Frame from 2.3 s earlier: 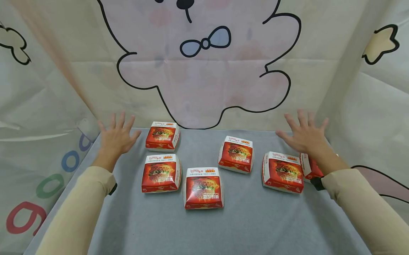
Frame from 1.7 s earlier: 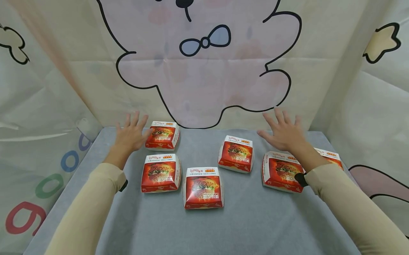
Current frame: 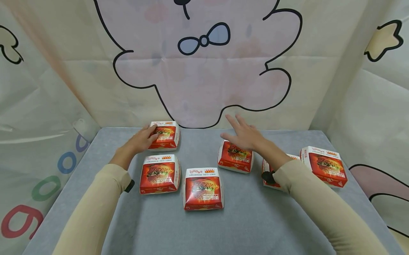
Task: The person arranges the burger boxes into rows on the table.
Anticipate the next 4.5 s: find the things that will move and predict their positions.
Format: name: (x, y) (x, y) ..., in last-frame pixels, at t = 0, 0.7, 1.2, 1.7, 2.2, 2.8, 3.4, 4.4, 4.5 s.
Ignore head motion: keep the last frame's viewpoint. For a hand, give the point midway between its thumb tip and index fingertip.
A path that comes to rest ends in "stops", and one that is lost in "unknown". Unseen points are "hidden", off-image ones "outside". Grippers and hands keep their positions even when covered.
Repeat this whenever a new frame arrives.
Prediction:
red and white burger box: (164, 135) (173, 135) (177, 136) (180, 137) (182, 138) (183, 138) (184, 139) stops
left hand: (160, 130) (168, 131) (172, 133) (175, 133) (177, 133) (177, 133) (180, 135) (179, 139) (179, 139)
right hand: (227, 124) (216, 124) (208, 126) (199, 130) (195, 139) (194, 144) stops

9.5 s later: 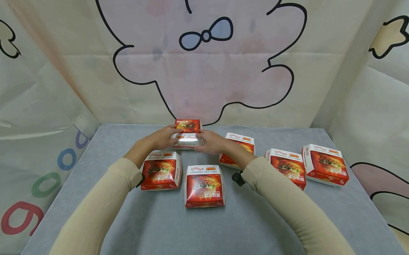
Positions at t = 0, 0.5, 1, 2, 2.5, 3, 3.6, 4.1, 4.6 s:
red and white burger box: (160, 171) (160, 171) (160, 171) (169, 170) (174, 171) (179, 172) (181, 172) stops
red and white burger box: (204, 186) (204, 186) (204, 186) (209, 186) (215, 186) (220, 186) (223, 186) (226, 187) (226, 187)
left hand: (183, 135) (170, 142) (158, 156) (168, 160) (174, 160) (179, 160) (181, 160) (179, 158) (183, 160)
right hand: (197, 142) (199, 141) (192, 154) (188, 162) (187, 166) (188, 170) (190, 170) (193, 168) (194, 166)

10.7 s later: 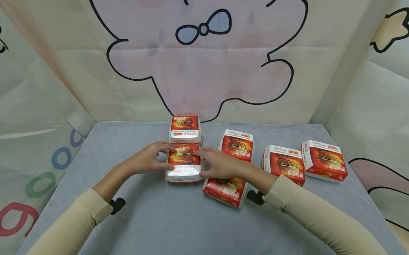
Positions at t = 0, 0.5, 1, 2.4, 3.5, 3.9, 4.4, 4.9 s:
red and white burger box: (236, 147) (236, 147) (236, 147) (237, 146) (233, 142) stops
left hand: (178, 160) (178, 160) (185, 146) (231, 148) (230, 147) (232, 148) (231, 148) (230, 143)
right hand: (198, 164) (198, 164) (214, 145) (244, 143) (245, 137) (242, 138) (236, 143) (238, 144)

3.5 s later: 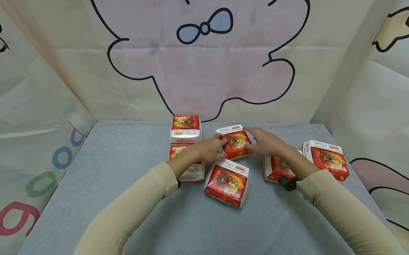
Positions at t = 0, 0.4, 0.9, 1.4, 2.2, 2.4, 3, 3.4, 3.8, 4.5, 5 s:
red and white burger box: (235, 142) (233, 141) (233, 139) (233, 139) (231, 137) (230, 137) (229, 135) stops
left hand: (231, 147) (233, 147) (232, 147) (231, 143) (231, 146) (231, 146) (232, 149) (230, 145) (224, 139) stops
right hand: (246, 137) (243, 138) (237, 143) (239, 143) (242, 139) (242, 135) (238, 139) (236, 140) (236, 139) (238, 137) (240, 135)

